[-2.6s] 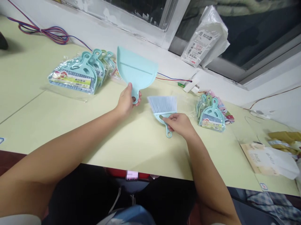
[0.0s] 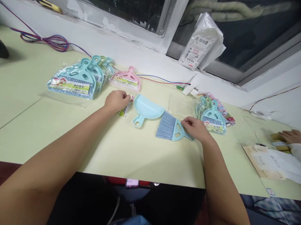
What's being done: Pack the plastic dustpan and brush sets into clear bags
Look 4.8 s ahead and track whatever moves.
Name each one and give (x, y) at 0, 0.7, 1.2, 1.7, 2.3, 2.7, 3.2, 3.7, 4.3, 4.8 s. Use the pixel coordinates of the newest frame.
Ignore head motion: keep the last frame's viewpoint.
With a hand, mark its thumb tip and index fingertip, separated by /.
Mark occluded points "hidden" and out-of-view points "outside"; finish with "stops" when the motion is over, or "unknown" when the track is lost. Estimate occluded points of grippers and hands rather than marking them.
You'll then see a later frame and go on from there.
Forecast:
light blue plastic dustpan: (148, 109) (148, 109) (148, 109) (152, 112) (156, 119) (151, 122) (151, 122) (155, 122) (153, 116) (154, 110)
small light blue hand brush: (174, 129) (174, 129) (175, 131) (182, 122) (179, 115) (156, 114) (156, 119) (156, 120) (154, 115) (155, 109)
left hand: (130, 97)/(127, 103) (128, 96)/(125, 101) (133, 97)/(133, 100) (141, 113)/(140, 116) (145, 106)/(143, 109) (136, 94)/(136, 94) (146, 108)/(148, 104) (148, 116)/(150, 111) (148, 112)/(149, 106) (133, 96)/(133, 93)
right hand: (182, 123)/(184, 127) (182, 131)/(181, 127) (183, 137)/(180, 131) (184, 129)/(187, 123) (178, 124)/(182, 122) (162, 121)/(165, 121) (160, 125)/(162, 126) (165, 122)/(170, 129) (158, 120)/(162, 126) (162, 118)/(165, 121)

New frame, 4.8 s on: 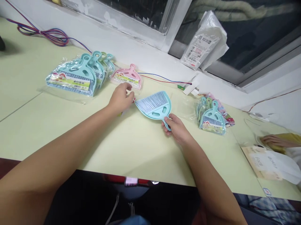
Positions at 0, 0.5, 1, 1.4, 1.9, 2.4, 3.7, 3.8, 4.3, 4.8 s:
light blue plastic dustpan: (155, 109) (153, 111) (152, 117) (153, 121) (152, 122) (152, 122) (151, 133) (151, 133) (170, 137) (171, 141)
small light blue hand brush: (155, 108) (153, 110) (153, 116) (154, 121) (153, 122) (153, 122) (152, 131) (152, 131) (170, 135) (172, 140)
left hand: (133, 94)/(134, 90) (133, 99)/(132, 95) (133, 100)/(137, 100) (133, 100)/(137, 100) (133, 99)/(136, 100) (134, 99)/(136, 100) (133, 105)/(137, 108) (134, 106)/(138, 108) stops
right hand: (163, 116)/(166, 120) (162, 117)/(165, 121) (164, 122)/(166, 126) (172, 117)/(174, 121) (178, 111)/(174, 113) (176, 113)/(173, 116) (166, 117)/(168, 125) (161, 122)/(164, 127) (174, 124)/(173, 125) (168, 127)/(165, 130)

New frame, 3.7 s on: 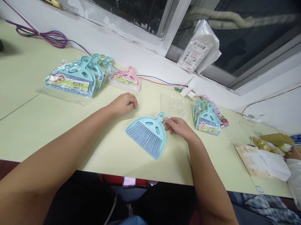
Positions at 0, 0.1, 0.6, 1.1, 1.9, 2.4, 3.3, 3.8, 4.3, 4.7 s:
light blue plastic dustpan: (150, 134) (150, 134) (167, 137) (168, 140) (166, 143) stops
small light blue hand brush: (150, 132) (150, 132) (167, 135) (169, 139) (166, 142) stops
clear plastic bag: (174, 106) (174, 106) (174, 106) (174, 106) (156, 96) (148, 86) (147, 110) stops
left hand: (132, 107)/(135, 110) (132, 107)/(136, 110) (133, 107)/(137, 109) (134, 107)/(138, 110) (142, 103)/(146, 96) (147, 110)/(149, 95) (141, 102)/(144, 104) stops
right hand: (164, 118)/(166, 125) (159, 122)/(161, 128) (171, 125)/(170, 126) (165, 128)/(162, 131) (165, 104)/(165, 103) (155, 98)/(153, 98) (124, 188)/(125, 191) (130, 170)/(124, 174) (131, 185)/(131, 189) (132, 189)/(133, 193)

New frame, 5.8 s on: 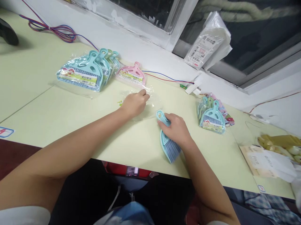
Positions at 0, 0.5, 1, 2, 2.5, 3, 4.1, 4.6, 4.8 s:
light blue plastic dustpan: (168, 143) (166, 145) (165, 140) (159, 133) (158, 130) (156, 129) (156, 125) (158, 128) (159, 129)
small light blue hand brush: (170, 143) (167, 146) (165, 141) (159, 131) (157, 128) (155, 127) (156, 124) (157, 127) (159, 129)
clear plastic bag: (148, 104) (150, 104) (153, 102) (154, 100) (152, 98) (151, 98) (151, 107) (148, 110) (145, 110)
left hand: (142, 101)/(145, 101) (151, 107)/(154, 107) (156, 114)/(158, 115) (156, 113)/(158, 113) (156, 113)/(158, 114) (156, 112)/(158, 113) (144, 95)/(146, 94) (141, 102)/(145, 99) (146, 105)/(145, 101)
right hand: (160, 121)/(164, 124) (155, 123)/(158, 127) (156, 119)/(157, 119) (159, 114)/(156, 116) (161, 118)/(156, 114) (161, 116)/(159, 113) (161, 112)/(164, 112) (163, 114)/(166, 113) (163, 115)/(165, 113)

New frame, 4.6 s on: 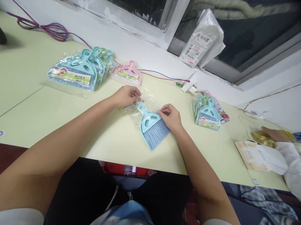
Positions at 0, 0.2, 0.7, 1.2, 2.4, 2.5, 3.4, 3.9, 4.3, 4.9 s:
light blue plastic dustpan: (153, 126) (154, 127) (154, 126) (156, 121) (150, 96) (149, 94) (142, 86) (145, 99) (147, 104) (148, 104)
small light blue hand brush: (152, 126) (154, 127) (154, 125) (155, 120) (150, 96) (149, 94) (141, 86) (144, 99) (147, 104) (147, 104)
clear plastic bag: (143, 109) (141, 109) (140, 112) (139, 110) (137, 96) (135, 94) (130, 88) (133, 97) (136, 103) (136, 103)
green and white paper label: (126, 108) (126, 108) (126, 108) (126, 108) (126, 108) (126, 108) (162, 111) (171, 114) (170, 100) (155, 105)
left hand: (136, 101)/(140, 98) (141, 104)/(140, 100) (142, 106)/(142, 103) (142, 101)/(140, 97) (128, 84)/(125, 82) (127, 82)/(123, 81) (118, 77)/(114, 77) (125, 85)/(123, 85) (127, 93)/(126, 91) (128, 93)/(127, 92)
right hand: (158, 112)/(162, 111) (158, 113)/(161, 111) (160, 111)/(164, 111) (165, 108)/(165, 110) (169, 106)/(166, 109) (167, 107)/(164, 109) (173, 108)/(173, 105) (182, 111)/(179, 107) (181, 106)/(181, 103) (162, 110)/(158, 112)

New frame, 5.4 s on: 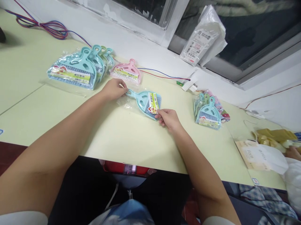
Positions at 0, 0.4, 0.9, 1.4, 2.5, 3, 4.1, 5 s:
light blue plastic dustpan: (147, 104) (147, 103) (147, 103) (147, 103) (149, 103) (152, 101) stops
small light blue hand brush: (146, 103) (146, 102) (146, 103) (146, 102) (148, 102) (151, 101) stops
clear plastic bag: (136, 102) (136, 102) (137, 101) (137, 101) (139, 101) (142, 101) (144, 101) (145, 102)
right hand: (156, 110)/(157, 115) (154, 110)/(156, 114) (151, 108)/(153, 115) (153, 111)/(155, 115) (169, 107)/(166, 107) (168, 102)/(165, 102) stops

